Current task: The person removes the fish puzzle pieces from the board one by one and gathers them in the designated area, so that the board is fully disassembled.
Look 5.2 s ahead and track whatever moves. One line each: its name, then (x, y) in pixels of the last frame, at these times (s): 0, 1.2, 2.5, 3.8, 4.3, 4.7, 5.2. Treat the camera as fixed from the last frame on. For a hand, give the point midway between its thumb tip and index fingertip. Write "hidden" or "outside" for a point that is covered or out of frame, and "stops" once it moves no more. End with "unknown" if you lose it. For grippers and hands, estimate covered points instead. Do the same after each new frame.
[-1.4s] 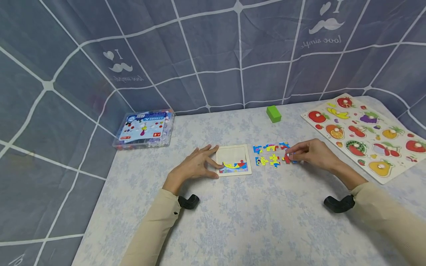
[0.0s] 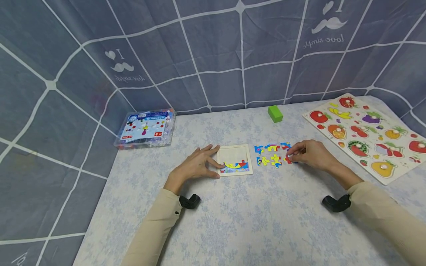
blue corner jigsaw piece with pink mark: (225, 168) (225, 169) (225, 168) (243, 166) (263, 167) (264, 175) (262, 176)
right hand: (288, 157) (224, 167) (225, 166) (242, 164) (264, 165) (263, 172) (262, 172)

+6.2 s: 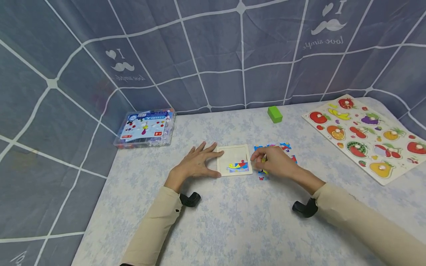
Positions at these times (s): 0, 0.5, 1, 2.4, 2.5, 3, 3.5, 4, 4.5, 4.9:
yellow and blue edge jigsaw piece: (234, 166) (234, 167) (234, 166) (258, 168) (263, 168) (278, 175) stops
right hand: (252, 165) (236, 168) (236, 169) (258, 166) (263, 167) (278, 172) (279, 172) (278, 172) (277, 171) (255, 163)

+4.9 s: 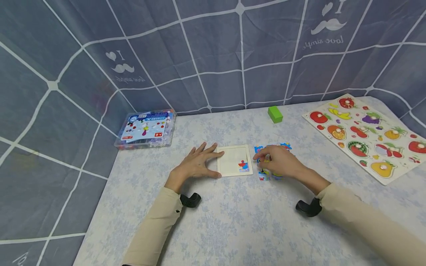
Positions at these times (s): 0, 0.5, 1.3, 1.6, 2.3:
blue corner jigsaw piece with red fin: (244, 166) (244, 167) (244, 166) (258, 166) (296, 175)
right hand: (255, 163) (243, 164) (244, 163) (258, 162) (295, 170)

